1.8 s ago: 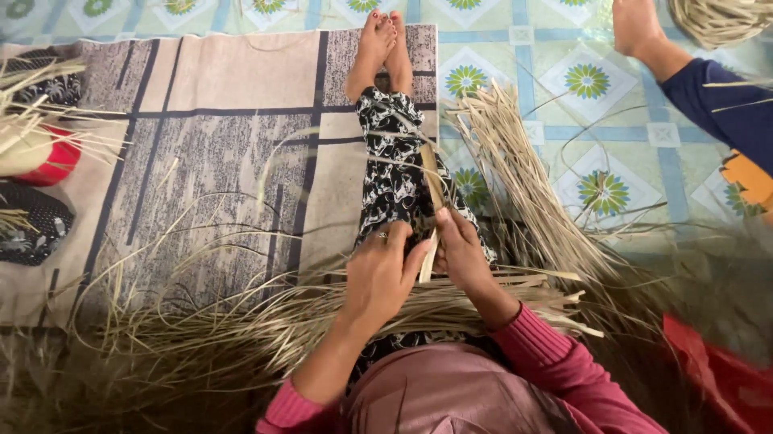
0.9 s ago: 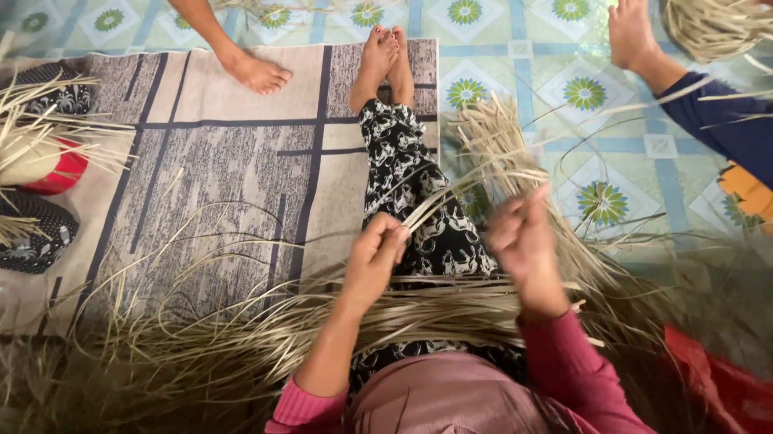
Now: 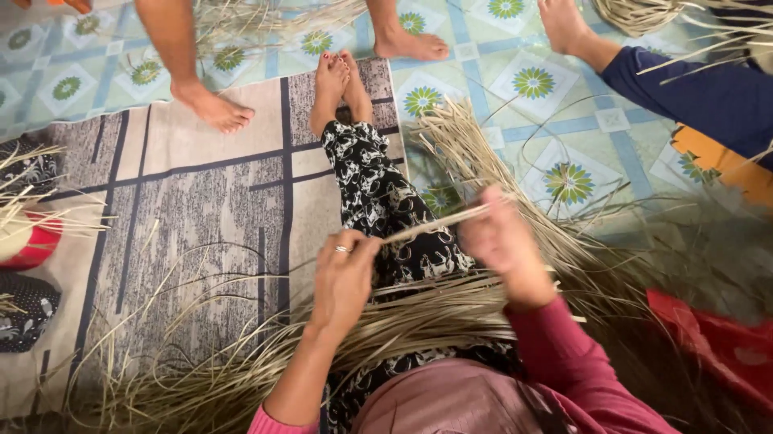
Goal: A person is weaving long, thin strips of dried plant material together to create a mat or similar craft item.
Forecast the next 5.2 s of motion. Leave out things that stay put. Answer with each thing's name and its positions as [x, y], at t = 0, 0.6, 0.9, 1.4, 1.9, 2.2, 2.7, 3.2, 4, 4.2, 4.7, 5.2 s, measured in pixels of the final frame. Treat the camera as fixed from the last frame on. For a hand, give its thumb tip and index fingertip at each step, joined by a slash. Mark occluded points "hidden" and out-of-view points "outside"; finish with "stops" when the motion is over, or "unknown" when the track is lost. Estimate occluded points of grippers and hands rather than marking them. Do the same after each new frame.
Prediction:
flat bamboo scraper stick: hidden [504, 215] [544, 206] [411, 222] [418, 219] [400, 199] [410, 217] [605, 136] [404, 218] [400, 221] [397, 227] [383, 252]
small bunch of dried strips: [429, 225] [408, 174] [385, 177] [396, 179] [387, 187] [426, 220] [421, 253] [478, 233] [431, 249] [430, 252] [432, 253] [420, 261]
left hand: [372, 249]/[379, 248] [394, 191]/[405, 204] [380, 195]/[385, 202] [377, 199]/[382, 198] [372, 203]/[381, 210] [404, 236]/[411, 246] [407, 264]/[403, 276] [400, 256]/[404, 267] [404, 256]/[410, 260] [405, 261]/[409, 260] [406, 262]/[414, 272] [399, 289]/[412, 286]
right hand: [495, 179]/[489, 213] [528, 183]/[480, 210] [547, 220]/[532, 238] [426, 247]/[424, 262] [435, 244]/[436, 264] [410, 229]/[410, 250] [431, 229]/[437, 267] [608, 166]/[576, 195] [419, 250]/[410, 266] [417, 252]/[404, 260] [410, 263]/[408, 268] [411, 270]/[404, 294]

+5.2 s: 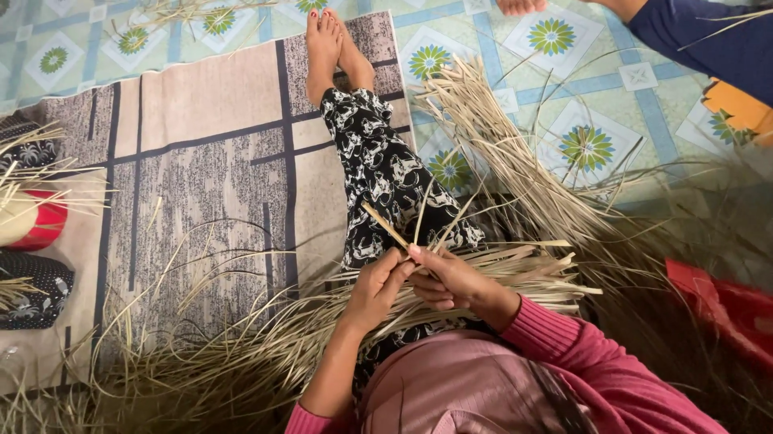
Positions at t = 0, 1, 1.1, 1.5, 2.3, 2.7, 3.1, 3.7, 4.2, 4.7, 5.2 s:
flat bamboo scraper stick: [386, 227] [407, 192] [410, 195] [406, 214] [416, 193] [403, 218] [531, 151] [410, 202] [392, 202] [400, 223] [553, 135]
small bunch of dried strips: [425, 235] [446, 213] [445, 216] [442, 230] [441, 216] [429, 232] [456, 221] [434, 208] [421, 226] [425, 248] [469, 226]
left hand: [404, 265]/[417, 261] [422, 229]/[426, 245] [421, 232]/[427, 251] [417, 251]/[420, 268] [423, 233]/[430, 242] [420, 250]/[428, 266] [371, 254]/[371, 266] [409, 221]/[411, 214] [393, 246]/[398, 241] [415, 266]/[412, 277] [377, 278]/[381, 286]
right hand: [417, 244]/[410, 269] [433, 218]/[424, 242] [430, 222]/[425, 244] [430, 230]/[433, 266] [441, 227]/[437, 237] [428, 224]/[433, 262] [554, 162]/[541, 208] [431, 218]/[423, 237] [401, 233]/[410, 257] [421, 238]/[435, 274] [568, 159]/[550, 186]

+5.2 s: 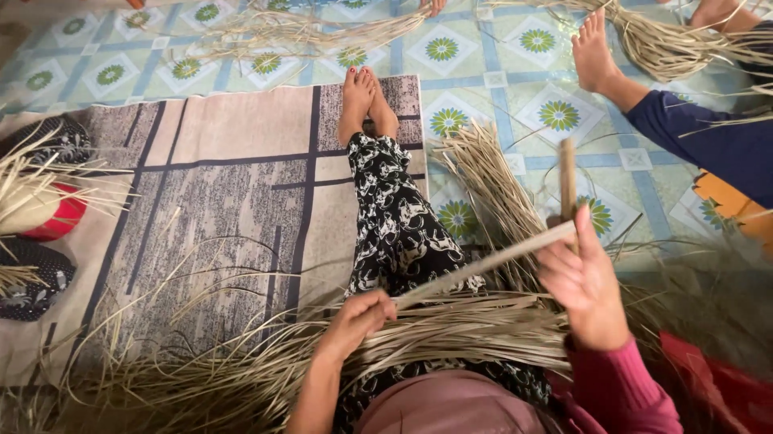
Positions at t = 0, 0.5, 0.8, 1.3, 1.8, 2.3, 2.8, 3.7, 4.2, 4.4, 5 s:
flat bamboo scraper stick: [568, 190] [423, 240] [424, 250] [569, 129] [410, 240] [456, 223] [411, 235] [391, 270] [540, 178] [506, 198] [429, 243]
small bunch of dried strips: [483, 264] [447, 255] [439, 278] [444, 218] [446, 249] [423, 285] [396, 283] [406, 304] [457, 263] [419, 234] [432, 277]
left hand: [387, 305]/[390, 314] [429, 280]/[427, 299] [421, 297]/[423, 306] [368, 282]/[377, 291] [415, 279]/[419, 297] [368, 316]/[372, 325] [363, 285]/[356, 262] [390, 317]/[391, 328] [361, 310]/[365, 316] [385, 278]/[392, 282] [413, 286]/[414, 301]
right hand: [579, 213]/[563, 235] [437, 262]/[444, 297] [442, 266]/[466, 301] [570, 163]/[547, 183] [430, 256]/[436, 289] [481, 226]/[484, 250] [421, 274]/[426, 291] [410, 289]/[438, 325] [563, 202]/[552, 228] [510, 233]/[505, 229] [447, 258]/[460, 291]

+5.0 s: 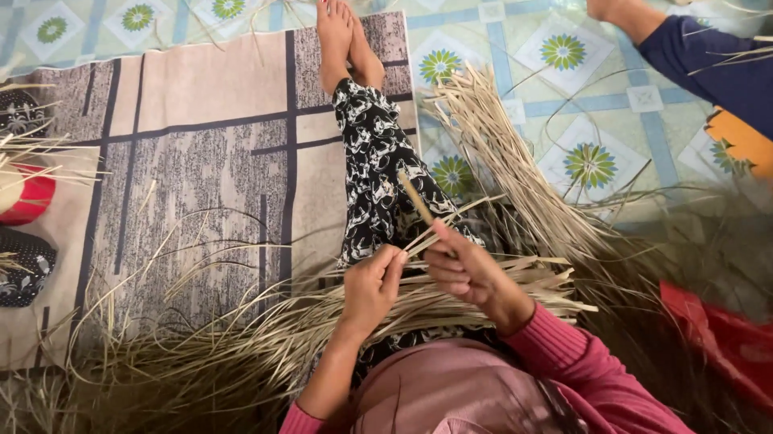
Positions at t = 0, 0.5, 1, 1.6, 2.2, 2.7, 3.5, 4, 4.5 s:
flat bamboo scraper stick: [419, 204] [407, 207] [395, 210] [521, 122] [406, 202] [407, 203] [483, 169] [376, 222] [384, 230]
small bunch of dried strips: [423, 241] [434, 207] [429, 219] [447, 205] [373, 214] [357, 227] [435, 233] [412, 240] [413, 249]
left hand: [403, 252]/[404, 267] [393, 245]/[400, 256] [407, 249]/[416, 258] [364, 247]/[365, 257] [423, 223]/[427, 224] [411, 233]/[420, 229] [349, 258]/[350, 262] [379, 273]/[377, 249] [393, 271]/[398, 272]
right hand: [439, 220]/[454, 254] [519, 158]/[509, 191] [415, 230]/[424, 262] [541, 136]/[512, 163] [436, 201]/[428, 238] [427, 214]/[439, 244] [507, 179]/[517, 215] [393, 248]/[397, 274] [396, 258]/[398, 267]

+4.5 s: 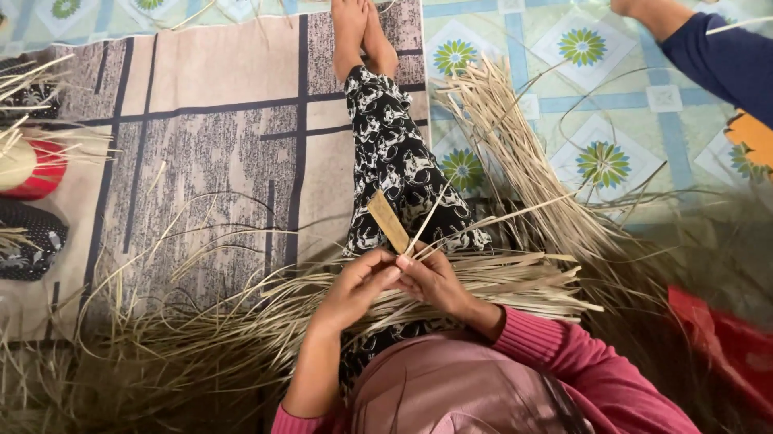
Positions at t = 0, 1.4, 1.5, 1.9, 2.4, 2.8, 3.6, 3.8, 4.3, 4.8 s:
flat bamboo scraper stick: [390, 224] [480, 195] [427, 206] [417, 208] [490, 170] [408, 206] [487, 160] [410, 220] [411, 217] [458, 194]
small bunch of dried strips: [419, 245] [436, 210] [440, 207] [436, 219] [423, 211] [428, 222] [441, 217] [431, 236] [446, 240] [441, 247]
left hand: [398, 267]/[403, 268] [409, 241]/[413, 250] [420, 239]/[426, 247] [422, 246]/[425, 250] [391, 248]/[396, 257] [406, 244]/[417, 254] [397, 253]/[401, 256] [409, 253]/[418, 260] [416, 269]/[417, 280] [392, 262]/[394, 270]
right hand: [402, 254]/[403, 263] [511, 197]/[492, 229] [456, 229]/[453, 247] [438, 226]/[445, 255] [500, 201]/[488, 213] [420, 235]/[421, 252] [504, 176]/[492, 206] [428, 247]/[425, 261] [432, 246]/[431, 267] [482, 207]/[491, 251]

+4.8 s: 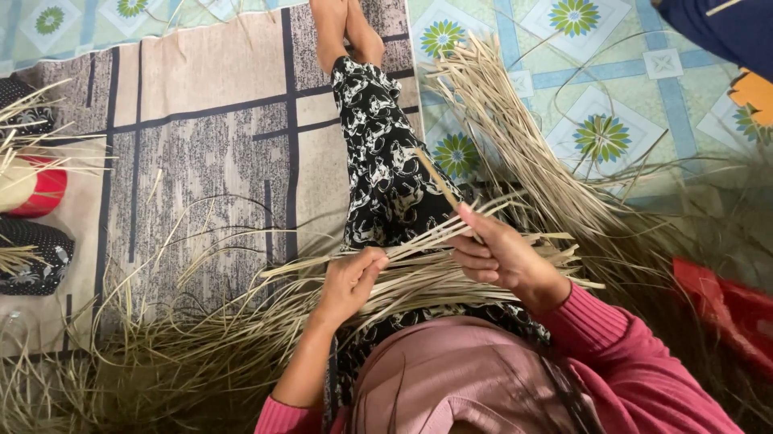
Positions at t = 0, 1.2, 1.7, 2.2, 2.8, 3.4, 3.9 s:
flat bamboo scraper stick: [440, 183] [503, 135] [426, 197] [409, 195] [442, 184] [536, 160] [747, 129]
small bunch of dried strips: [429, 237] [315, 147] [383, 170] [382, 229] [425, 230] [444, 222] [168, 243]
left hand: [383, 256]/[386, 264] [304, 181]/[315, 182] [382, 182]/[383, 181] [411, 232]/[414, 228] [396, 239]/[402, 235] [340, 250]/[342, 252] [188, 257]/[177, 257]
right hand: [465, 195]/[477, 239] [515, 133]/[489, 147] [445, 219]/[447, 232] [423, 211]/[421, 243] [464, 195]/[470, 223] [555, 169]/[559, 194] [745, 128]/[723, 151]

